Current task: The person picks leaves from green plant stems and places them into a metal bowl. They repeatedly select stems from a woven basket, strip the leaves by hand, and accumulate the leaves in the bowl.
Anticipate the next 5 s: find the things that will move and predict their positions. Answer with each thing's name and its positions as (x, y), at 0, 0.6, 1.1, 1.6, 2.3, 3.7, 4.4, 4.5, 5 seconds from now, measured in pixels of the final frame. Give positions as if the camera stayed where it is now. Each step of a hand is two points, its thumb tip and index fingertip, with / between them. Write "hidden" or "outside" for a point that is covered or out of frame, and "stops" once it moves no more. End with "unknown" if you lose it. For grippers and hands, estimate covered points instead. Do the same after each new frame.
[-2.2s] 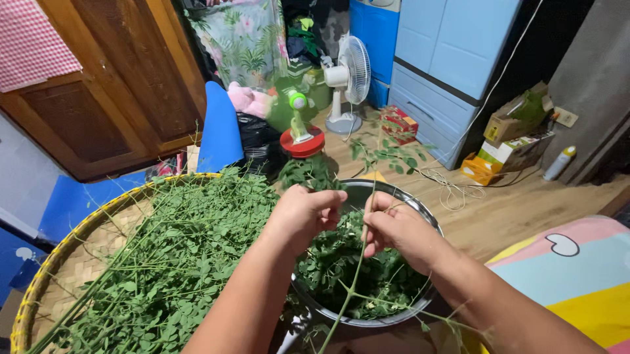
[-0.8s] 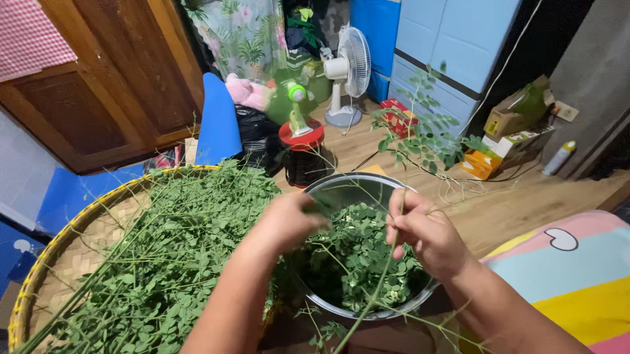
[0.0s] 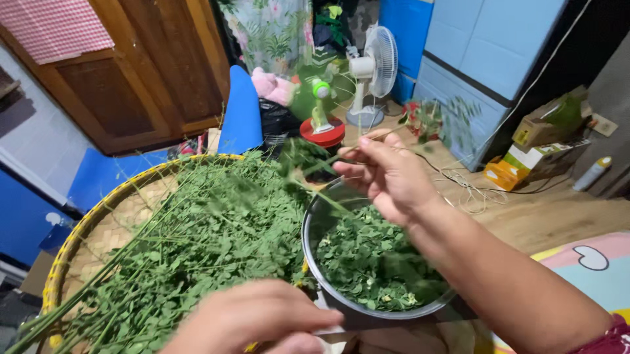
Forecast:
long green leafy stem: (330, 162) (256, 227) (228, 245) (232, 249) (249, 252) (241, 251) (224, 252) (211, 250) (201, 245)
left hand: (317, 348)/(330, 323) (274, 213)/(286, 200) (247, 238)/(249, 230) (261, 245)/(259, 236) (284, 250)/(282, 240) (267, 246)/(264, 239) (252, 244)/(249, 236) (239, 241)/(234, 234) (229, 232)/(224, 224)
right hand: (367, 140)/(367, 139) (301, 214)/(298, 219) (452, 239)/(424, 256) (332, 252)/(322, 231) (345, 243)/(344, 238) (350, 245)/(345, 243) (363, 242)/(367, 246) (371, 241)/(375, 246) (358, 250)/(346, 218)

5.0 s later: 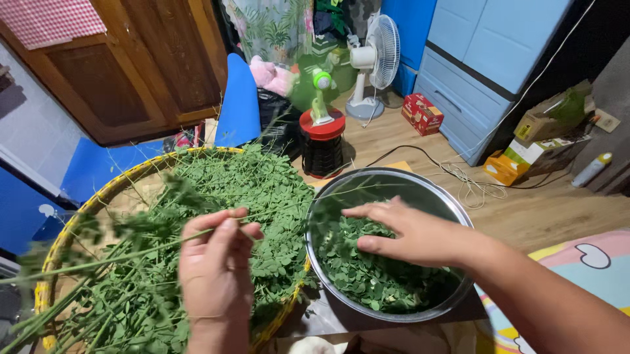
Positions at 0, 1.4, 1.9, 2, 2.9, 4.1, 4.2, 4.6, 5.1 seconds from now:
long green leafy stem: (197, 236) (219, 233) (250, 206) (255, 198) (268, 173) (246, 181) (268, 174) (262, 179) (264, 200)
left hand: (226, 222)/(221, 214) (252, 237)/(254, 222) (296, 256)/(302, 243) (289, 239)/(294, 238) (268, 172)/(273, 171) (244, 193)/(248, 195) (266, 195)/(271, 198) (247, 220)/(257, 176) (267, 169)/(272, 172)
right hand: (361, 242)/(349, 209) (361, 160)/(345, 151) (253, 198)/(248, 186) (257, 187)/(259, 184) (335, 212)/(343, 205) (341, 143)/(329, 132) (323, 130)/(315, 118) (306, 139)/(305, 138) (289, 191)/(296, 186)

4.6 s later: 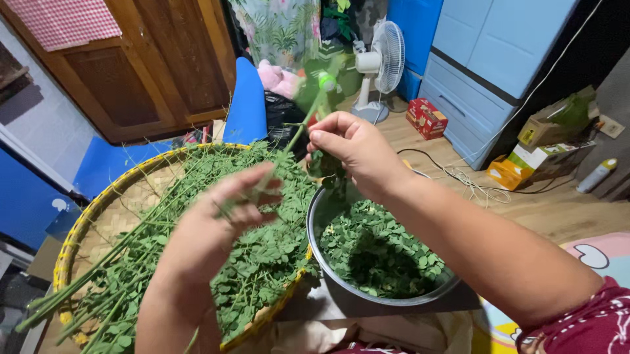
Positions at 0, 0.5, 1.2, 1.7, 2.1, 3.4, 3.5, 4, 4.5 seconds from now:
long green leafy stem: (276, 169) (276, 189) (225, 208) (59, 225) outside hidden hidden hidden hidden
left hand: (261, 204)/(271, 167) (280, 159)/(284, 164) (224, 148)/(222, 161) outside outside (98, 272)/(92, 259) (100, 270)/(95, 256) (129, 265)/(119, 247) (402, 228)/(390, 211)
right hand: (316, 133)/(316, 133) (300, 182)/(306, 177) (338, 185)/(347, 181) (362, 226)/(354, 202) (351, 230)/(341, 206) (384, 237)/(367, 222) (376, 239)/(359, 227) (377, 209)/(374, 207) (404, 214)/(401, 216)

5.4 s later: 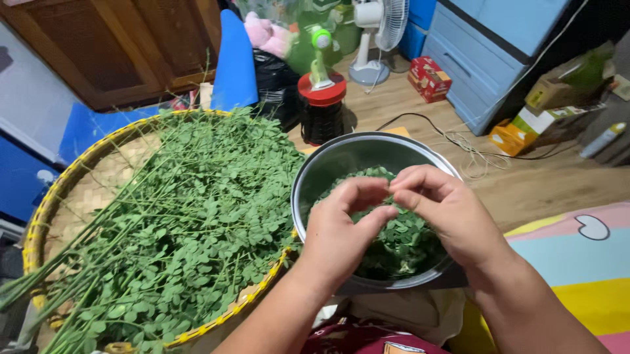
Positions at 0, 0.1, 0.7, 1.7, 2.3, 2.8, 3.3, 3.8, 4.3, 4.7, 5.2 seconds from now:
small leafy sprig: (391, 199) (380, 197) (286, 205) hidden hidden hidden hidden hidden hidden hidden hidden
small leafy sprig: hidden hidden hidden (391, 202) (376, 202) (375, 198) (371, 199) (369, 200) (374, 203) hidden hidden
left hand: (387, 209)/(380, 187) (378, 202)/(377, 196) (288, 207)/(283, 201) (392, 217)/(380, 216) (372, 215)/(366, 209) (366, 204)/(360, 199) (364, 203)/(359, 200) (364, 204)/(358, 200) (368, 208)/(365, 199) (255, 204)/(243, 190) (357, 238)/(390, 214)
right hand: (402, 194)/(399, 193) (389, 201)/(386, 197) (380, 225)/(382, 212) (395, 183)/(396, 174) (390, 195)/(386, 187) (391, 194)/(393, 190) (388, 201)/(388, 192) (403, 195)/(404, 188) (384, 205)/(385, 197) (367, 242)/(356, 213) (425, 171)/(409, 159)

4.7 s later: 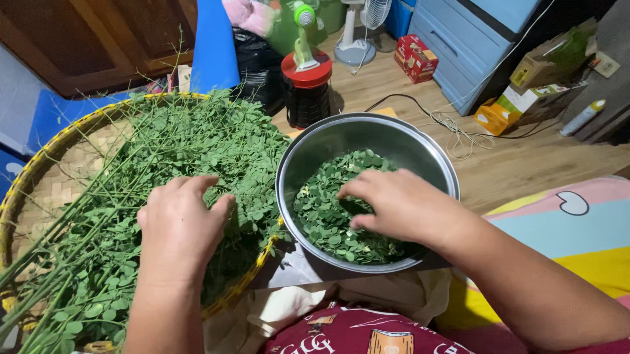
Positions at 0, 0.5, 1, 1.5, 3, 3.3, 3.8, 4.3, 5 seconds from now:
small leafy sprig: hidden hidden hidden hidden (385, 159) (381, 157) (372, 168) stops
left hand: (237, 191)/(224, 175) (345, 222)/(379, 196) (333, 200)/(364, 180) (379, 214)/(376, 195) (380, 161)/(378, 156) (367, 162)/(364, 157) (363, 167)/(359, 161) (361, 168)/(358, 159) (361, 169)/(358, 170)
right hand: (355, 226)/(344, 197) (413, 151)/(397, 139) (434, 147)/(422, 130) (433, 149)/(420, 136) (404, 157)/(403, 155) (421, 140)/(420, 138) (394, 158)/(391, 144) (398, 154)/(399, 151) (402, 156)/(399, 158)

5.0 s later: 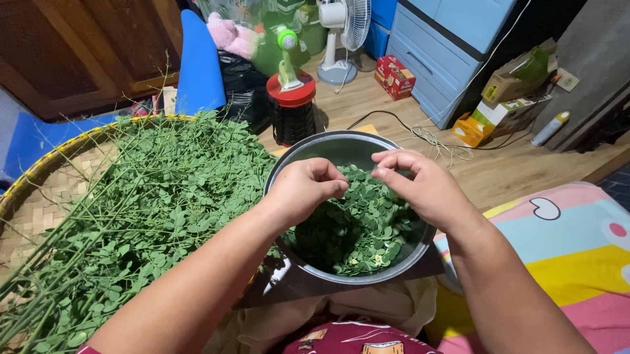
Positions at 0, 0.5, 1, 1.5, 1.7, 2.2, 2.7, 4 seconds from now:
small leafy sprig: (352, 185) (346, 190) (341, 157) (325, 139) hidden hidden hidden hidden
small leafy sprig: hidden hidden hidden hidden (337, 215) (346, 212) (349, 197) (366, 203)
left hand: (344, 187)/(340, 187) (338, 191)/(336, 191) (336, 161)/(336, 164) (318, 139)/(320, 140) (241, 152)/(236, 153) (336, 210)/(336, 205) (341, 196)/(337, 194) (358, 206)/(357, 200)
right hand: (381, 173)/(379, 175) (378, 166)/(378, 164) (341, 224)/(329, 206) (342, 205)/(338, 222) (341, 208)/(334, 222) (350, 215)/(345, 220) (365, 204)/(356, 211) (377, 206)/(373, 199)

